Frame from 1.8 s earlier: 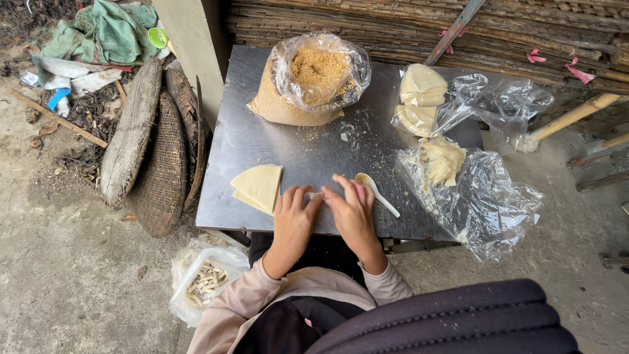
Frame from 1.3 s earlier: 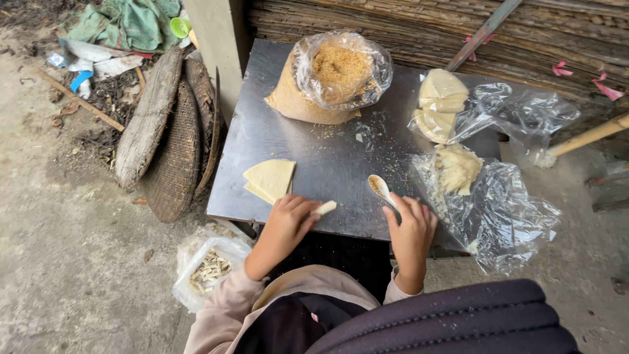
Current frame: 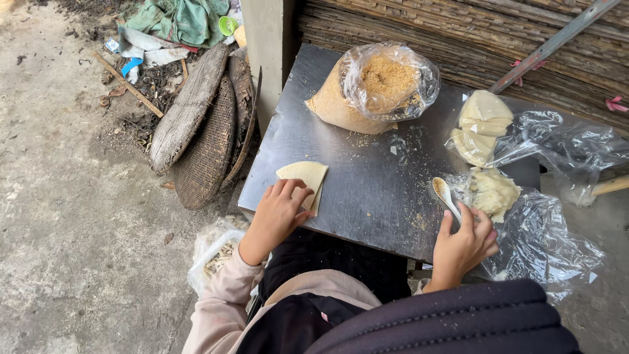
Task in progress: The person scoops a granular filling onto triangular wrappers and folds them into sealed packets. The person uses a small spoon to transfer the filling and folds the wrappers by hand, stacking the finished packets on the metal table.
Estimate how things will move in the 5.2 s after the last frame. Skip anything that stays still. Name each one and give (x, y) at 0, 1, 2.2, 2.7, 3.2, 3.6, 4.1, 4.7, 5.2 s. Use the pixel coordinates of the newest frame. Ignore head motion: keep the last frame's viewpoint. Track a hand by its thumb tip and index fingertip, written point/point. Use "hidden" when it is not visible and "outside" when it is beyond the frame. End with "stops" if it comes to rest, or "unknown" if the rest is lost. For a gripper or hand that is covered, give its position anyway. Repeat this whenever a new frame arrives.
thin stack of triangular wrappers: (306, 177) (307, 181) (360, 195) (361, 195) (357, 192) (359, 196) (359, 197) (370, 195) (370, 191)
left hand: (314, 215)/(311, 192) (296, 178)/(291, 164) (367, 190)/(389, 189) (353, 189)/(361, 177) (354, 168)/(356, 166) (360, 183)/(357, 180) (351, 191)/(354, 188) (355, 217)/(353, 197) (357, 196)/(355, 192)
right hand: (445, 215)/(459, 207) (450, 230)/(454, 222) (402, 221)/(404, 209) (374, 217)/(370, 202) (366, 195)/(366, 192) (370, 184)/(367, 182) (367, 190)/(363, 187) (379, 172)/(375, 168) (374, 178)/(370, 173)

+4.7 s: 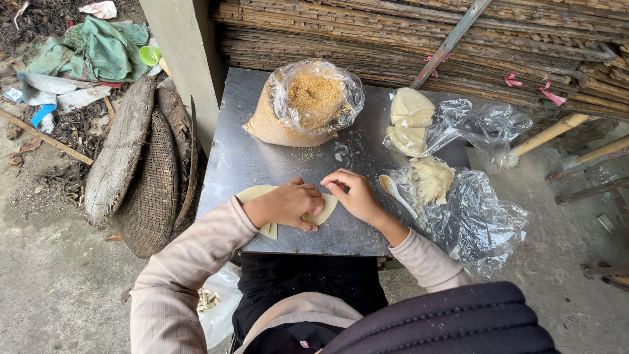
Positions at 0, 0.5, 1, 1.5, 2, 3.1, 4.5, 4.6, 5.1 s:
thin stack of triangular wrappers: (324, 208) (324, 205) (311, 203) (314, 212) (315, 215) (313, 215) (314, 218) (314, 219) (323, 201)
left hand: (314, 233)/(308, 214) (312, 213)/(309, 209) (313, 200)/(308, 195) (309, 200)/(311, 198) (308, 208)/(310, 206) (307, 202)/(313, 202) (311, 217)/(313, 214) (310, 215)/(313, 213) (312, 216)/(317, 187)
right hand: (328, 185)/(324, 182) (325, 192)/(320, 187) (321, 201)/(321, 196) (322, 200)/(319, 196) (321, 204)/(320, 200) (323, 208)/(319, 204) (322, 210)/(319, 206) (322, 210)/(319, 206) (334, 179)/(335, 178)

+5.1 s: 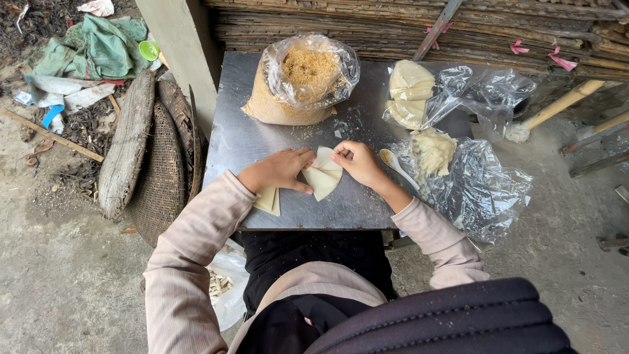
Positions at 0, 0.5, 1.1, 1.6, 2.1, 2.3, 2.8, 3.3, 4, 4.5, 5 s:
thin stack of triangular wrappers: (321, 179) (328, 178) (308, 173) (308, 165) (308, 166) (307, 167) (305, 166) (302, 159) hidden hidden (319, 157)
single triangular wrapper: hidden hidden (363, 118) (340, 143) stops
single triangular wrapper: hidden hidden hidden hidden hidden hidden (362, 123) (342, 160) (359, 136) (355, 137) (347, 146)
left hand: (310, 194)/(314, 165) (319, 184)/(322, 176) (310, 160)/(305, 157) (307, 146)/(305, 142) (306, 148)/(305, 146) (311, 152)/(313, 148) (304, 163)/(309, 143) (292, 146)/(298, 134) (326, 167)/(328, 157) (324, 157)/(321, 152) (320, 167)/(312, 150)
right hand: (331, 157)/(333, 156) (335, 153)/(333, 152) (357, 129)/(359, 130) (340, 159)/(340, 153) (349, 155)/(338, 147) (326, 166)/(326, 142) (363, 128)/(366, 124) (346, 159)/(341, 155) (370, 128)/(368, 128) (366, 128)/(366, 129) (350, 127)/(356, 132)

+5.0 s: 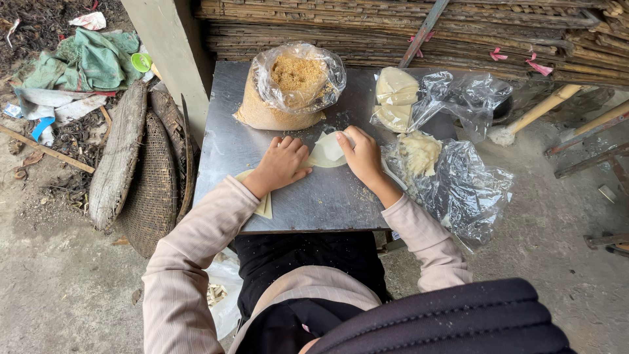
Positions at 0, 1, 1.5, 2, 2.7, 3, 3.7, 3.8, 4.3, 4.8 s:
thin stack of triangular wrappers: (309, 162) (306, 161) (305, 161) (296, 161) (297, 146) (296, 144) (300, 148) (300, 150) hidden hidden
single triangular wrapper: (332, 147) (332, 160) (328, 160) (321, 163) stops
single triangular wrapper: hidden hidden hidden hidden hidden (314, 161) (329, 138) (328, 160) (328, 169) (330, 168)
left hand: (310, 172)/(302, 155) (303, 172)/(301, 160) (293, 166)/(297, 156) (291, 145)/(290, 143) (295, 133)/(300, 132) (291, 132)/(296, 132) (297, 136)/(297, 137) (295, 136)/(293, 133) (290, 138)/(283, 135) (296, 147)/(292, 143)
right hand: (337, 132)/(344, 137) (333, 173)/(332, 171) (336, 179)/(329, 171) (323, 173)/(317, 163) (307, 175)/(314, 157) (324, 164)/(319, 158) (341, 132)/(346, 134) (335, 158)/(340, 156) (337, 162)/(340, 163) (339, 184)/(340, 181)

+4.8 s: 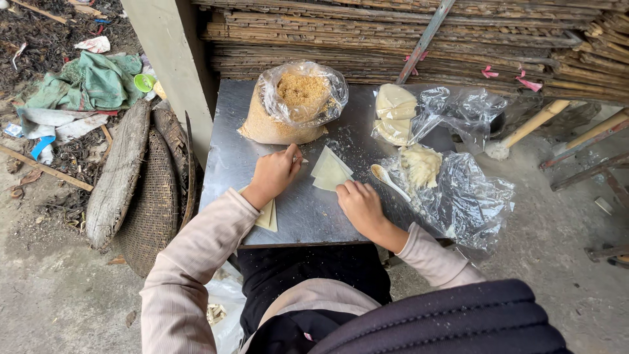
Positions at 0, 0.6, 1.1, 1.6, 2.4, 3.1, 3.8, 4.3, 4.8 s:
single triangular wrapper: hidden hidden (318, 201) (341, 203) (336, 200) stops
single triangular wrapper: hidden hidden hidden hidden hidden hidden (305, 263) (349, 213) (342, 184)
left hand: (299, 160)/(295, 157) (299, 161)/(295, 156) (326, 188)/(324, 184) (328, 205)/(328, 198) (259, 227)/(261, 216) (234, 197)/(235, 193) (309, 252)/(310, 244) (279, 208)/(269, 190) (267, 208)/(261, 190)
right hand: (341, 196)/(342, 193) (339, 198)/(341, 192) (329, 187)/(332, 182) (352, 210)/(351, 204) (350, 217)/(351, 207) (346, 220)/(346, 214) (310, 263)/(311, 235) (354, 205)/(344, 197) (348, 198)/(347, 179)

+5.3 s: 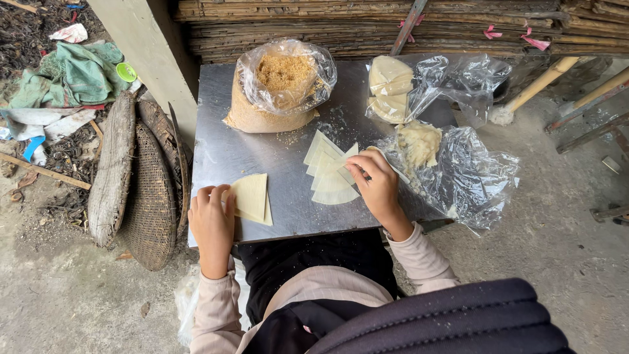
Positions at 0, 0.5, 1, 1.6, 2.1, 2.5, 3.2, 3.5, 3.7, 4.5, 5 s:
single triangular wrapper: (347, 164) (330, 202) (335, 207) stops
small stack of triangular wrappers: (250, 196) (250, 196) (250, 199) (273, 212) (274, 219) (266, 213) (275, 208) (295, 188) (276, 188) (247, 198) (247, 198)
single triangular wrapper: hidden hidden hidden hidden hidden hidden hidden (225, 211) (178, 212) (321, 224) (334, 214)
left hand: (231, 196)/(225, 187) (227, 194)/(225, 192) (240, 196)/(237, 192) (270, 212)/(267, 204) (257, 211)/(259, 202) (271, 223)/(262, 212) (273, 216)/(269, 211) (202, 211)/(204, 210) (175, 221)/(172, 221) (309, 232)/(308, 223) (322, 229)/(320, 222)
right hand: (347, 167)/(351, 161) (334, 216)/(338, 211) (352, 219)/(353, 204) (283, 217)/(281, 206) (280, 215)/(275, 214) (282, 211)/(275, 212) (283, 212)/(280, 211) (319, 180)/(316, 179) (278, 196)/(277, 194) (323, 225)/(324, 219) (353, 225)/(350, 218)

